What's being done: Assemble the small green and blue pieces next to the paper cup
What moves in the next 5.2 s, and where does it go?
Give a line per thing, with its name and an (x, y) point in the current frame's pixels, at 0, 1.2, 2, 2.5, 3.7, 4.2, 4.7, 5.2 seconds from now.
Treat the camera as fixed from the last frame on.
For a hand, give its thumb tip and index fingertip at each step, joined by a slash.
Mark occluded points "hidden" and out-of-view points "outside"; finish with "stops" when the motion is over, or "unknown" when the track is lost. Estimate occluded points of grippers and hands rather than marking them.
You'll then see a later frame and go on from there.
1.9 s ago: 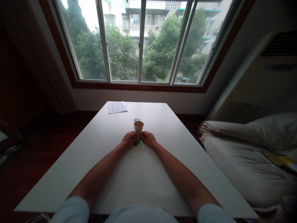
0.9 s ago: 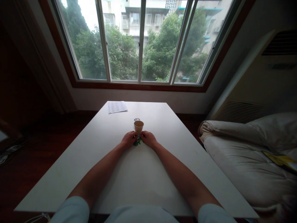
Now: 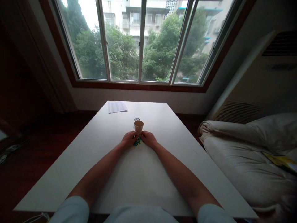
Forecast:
right hand: (141, 136)/(141, 136) (142, 136)/(141, 136) (142, 136)/(141, 136) (141, 136)/(141, 136) (142, 136)/(141, 136) (141, 136)/(141, 136) (140, 143)/(138, 135) (140, 139)/(140, 137)

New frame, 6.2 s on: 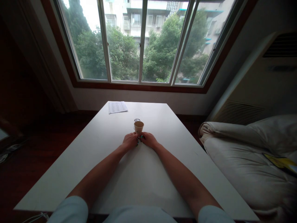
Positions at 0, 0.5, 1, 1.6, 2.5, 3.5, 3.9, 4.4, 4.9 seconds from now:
left hand: (137, 139)/(139, 138) (137, 135)/(137, 135) (134, 131)/(136, 131) (134, 127)/(136, 123) (129, 129)/(130, 127) (133, 141)/(135, 137) (133, 145)/(136, 139) (136, 140)/(137, 139) (136, 139)/(136, 139)

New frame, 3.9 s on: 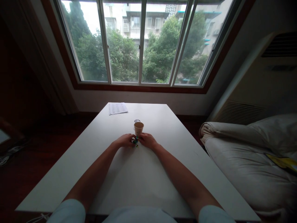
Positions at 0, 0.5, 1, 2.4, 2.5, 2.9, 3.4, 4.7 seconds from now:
left hand: (133, 145)/(137, 140) (136, 141)/(137, 140) (136, 140)/(136, 140) (132, 136)/(134, 136) (133, 136)/(135, 135) (136, 135)/(139, 129) (139, 137)/(143, 128) (131, 133)/(130, 124)
right hand: (139, 139)/(139, 140) (140, 138)/(140, 138) (141, 134)/(139, 134) (147, 130)/(146, 126) (147, 130)/(146, 127) (149, 132)/(147, 132) (147, 133)/(145, 133) (141, 138)/(141, 137)

